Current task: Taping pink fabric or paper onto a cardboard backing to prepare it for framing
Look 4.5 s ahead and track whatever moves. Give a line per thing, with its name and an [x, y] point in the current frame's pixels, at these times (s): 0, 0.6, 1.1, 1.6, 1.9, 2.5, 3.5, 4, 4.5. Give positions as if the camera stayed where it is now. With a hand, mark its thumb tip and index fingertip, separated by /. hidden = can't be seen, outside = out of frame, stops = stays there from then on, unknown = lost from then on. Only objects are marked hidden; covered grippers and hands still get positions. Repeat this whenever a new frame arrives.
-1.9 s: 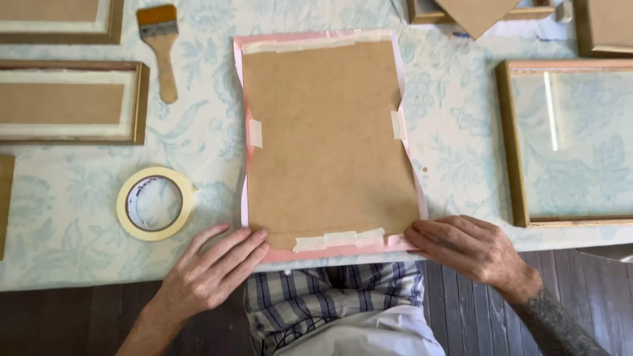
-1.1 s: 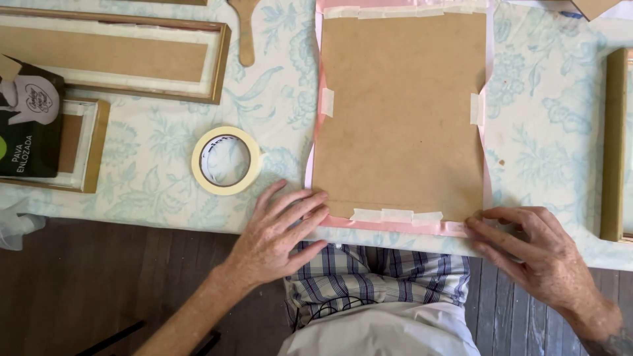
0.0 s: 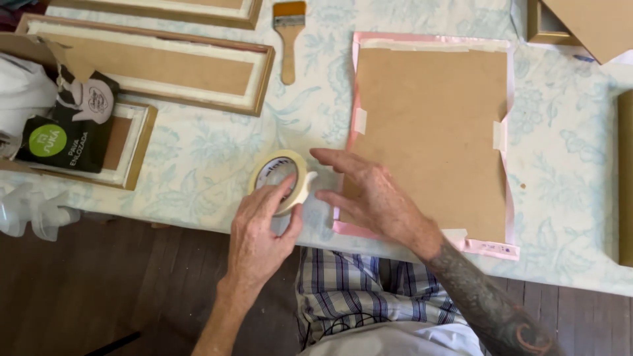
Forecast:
roll of masking tape: [279, 181] [281, 174] [285, 175] [292, 174] [262, 167] [264, 171] stops
short strip of masking tape: hidden hidden [331, 171] [343, 167] hidden hidden [378, 226] [380, 226] [386, 224]
left hand: [296, 207]/[292, 176] [303, 190]/[310, 158] [317, 182]/[322, 172] [325, 178]/[327, 171] [298, 167]/[298, 160] [303, 173]/[297, 153] [375, 237]/[373, 230] [376, 235]/[373, 229] [379, 230]/[377, 227]
right hand: [314, 196]/[307, 152] [322, 178]/[325, 162] [316, 183]/[312, 165] [331, 175]/[326, 167] [388, 208]/[379, 207] [356, 201]/[354, 189] [390, 222]/[391, 224] [392, 217]/[389, 222] [398, 215]/[393, 216]

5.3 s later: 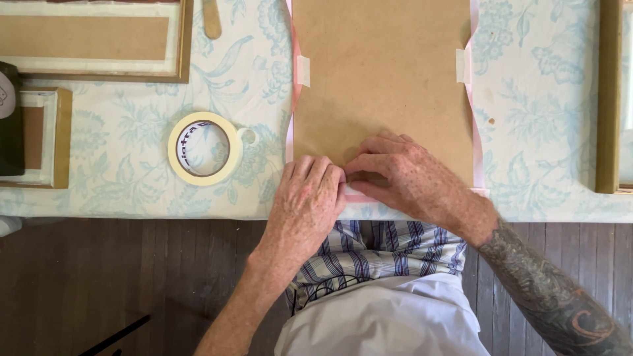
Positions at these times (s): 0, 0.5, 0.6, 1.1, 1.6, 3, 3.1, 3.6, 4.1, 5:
left hand: [341, 185]/[334, 186] [329, 194]/[333, 188] [329, 197]/[335, 189] [338, 197]/[333, 199] [337, 192]/[327, 200] [338, 192]/[326, 194] [335, 194]/[328, 195] stops
right hand: [350, 188]/[350, 178] [345, 190]/[351, 185] [344, 192]/[353, 186] [342, 195]/[354, 185] [343, 198]/[348, 193] [342, 186]/[341, 187] [349, 185]/[346, 185] [343, 192]/[354, 192] stops

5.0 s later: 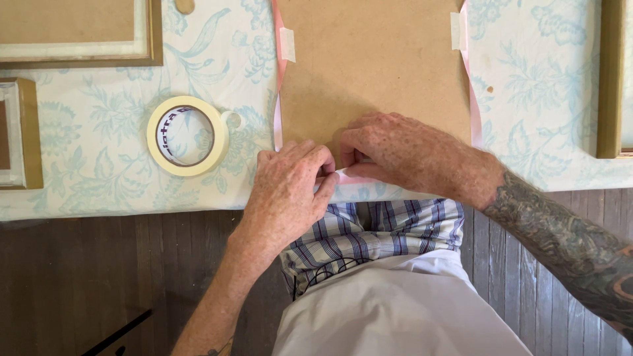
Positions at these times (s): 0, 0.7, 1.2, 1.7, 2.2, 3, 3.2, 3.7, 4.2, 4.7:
right hand: [344, 176]/[354, 173] [346, 174]/[349, 170] [348, 173]/[350, 173] [344, 167]/[351, 171] [354, 173]/[367, 173] [351, 176]/[364, 170] [346, 180]/[355, 176] [344, 175]/[352, 171] [344, 174]/[351, 168] [356, 169]/[367, 154]

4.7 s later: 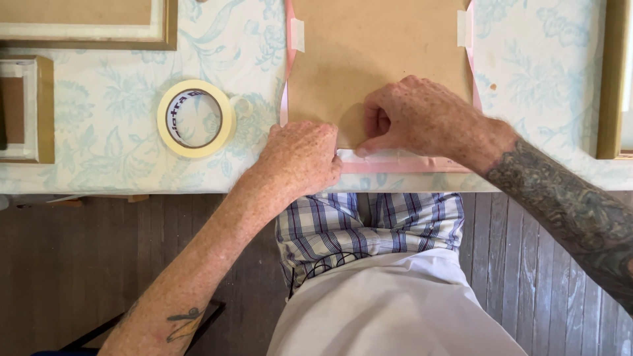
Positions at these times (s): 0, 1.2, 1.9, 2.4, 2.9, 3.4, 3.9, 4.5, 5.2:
roll of masking tape: [195, 118] [195, 118] [195, 118] [195, 118] [195, 118] [195, 118] [182, 114] [186, 116] [226, 108]
short strip of masking tape: hidden hidden hidden hidden hidden hidden hidden [229, 103] [278, 97]
left hand: [332, 160]/[326, 155] [331, 158]/[326, 155] [334, 157]/[326, 154] [334, 159]/[326, 155] [327, 173]/[323, 154] [274, 163]/[258, 130] [204, 143]/[196, 110] [217, 123]/[224, 99] [270, 105]/[272, 105]
right hand: [360, 154]/[372, 140] [338, 159]/[364, 141] [351, 155]/[373, 140] [381, 135]/[396, 139] [397, 183]/[367, 148] [367, 163]/[342, 107] [213, 122]/[208, 82] [241, 109]/[216, 84] [270, 102]/[268, 97]

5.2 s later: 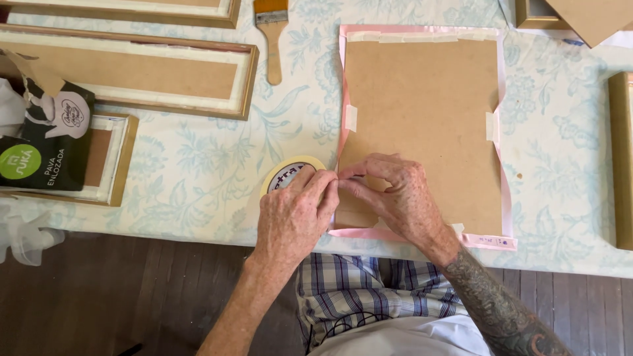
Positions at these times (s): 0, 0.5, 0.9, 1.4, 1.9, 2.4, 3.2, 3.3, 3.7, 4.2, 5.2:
roll of masking tape: [295, 181] [288, 173] [269, 171] stops
short strip of masking tape: [343, 178] [337, 193] [404, 227] [363, 234] [364, 226] [366, 227] [359, 226] [359, 226] [359, 225] [356, 226] [355, 231]
left hand: [336, 184]/[335, 182] [313, 176]/[317, 168] [312, 184]/[304, 153] [363, 237]/[365, 221] [358, 228]/[350, 225] [361, 227]/[361, 227] [350, 224]/[358, 219] [350, 223]/[357, 216] [357, 228]/[357, 215] [356, 231]/[354, 216] [346, 231]/[348, 225]
right hand: [337, 182]/[336, 179] [342, 198]/[336, 193] [407, 239]/[402, 229] [371, 241]/[366, 227] [375, 231]/[378, 218] [375, 224]/[383, 214] [369, 227]/[378, 215] [370, 226]/[379, 216] [367, 229]/[378, 216] [362, 233]/[375, 221] [363, 238]/[366, 231]

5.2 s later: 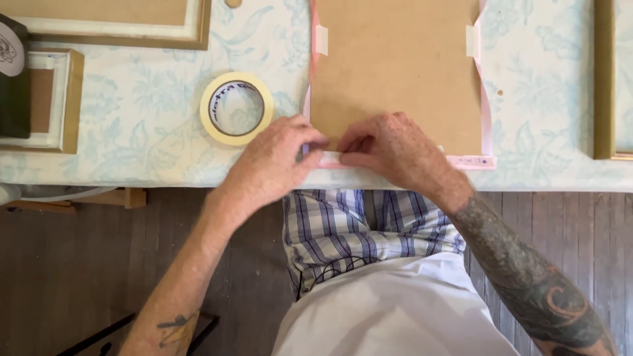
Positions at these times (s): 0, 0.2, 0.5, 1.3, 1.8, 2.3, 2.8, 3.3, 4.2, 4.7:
short strip of masking tape: [330, 156] [333, 158] [338, 158] [335, 156] [335, 154] [334, 153] [335, 154] [336, 152] [330, 150] [343, 146]
left hand: [320, 156]/[323, 151] [327, 164]/[328, 157] [328, 159]/[327, 159] [326, 153]/[317, 157] [324, 156]/[314, 159] [325, 157]/[317, 155] [329, 157]/[319, 151] [328, 157]/[317, 147] [321, 152]/[311, 142] [347, 180]/[338, 146]
right hand: [339, 163]/[342, 156] [343, 162]/[339, 155] [341, 167]/[341, 153] [342, 161]/[353, 158] [340, 159]/[355, 158] [338, 160]/[352, 158] [337, 162]/[350, 153] [346, 160]/[352, 147] [363, 158]/[339, 145] [371, 167]/[345, 146]

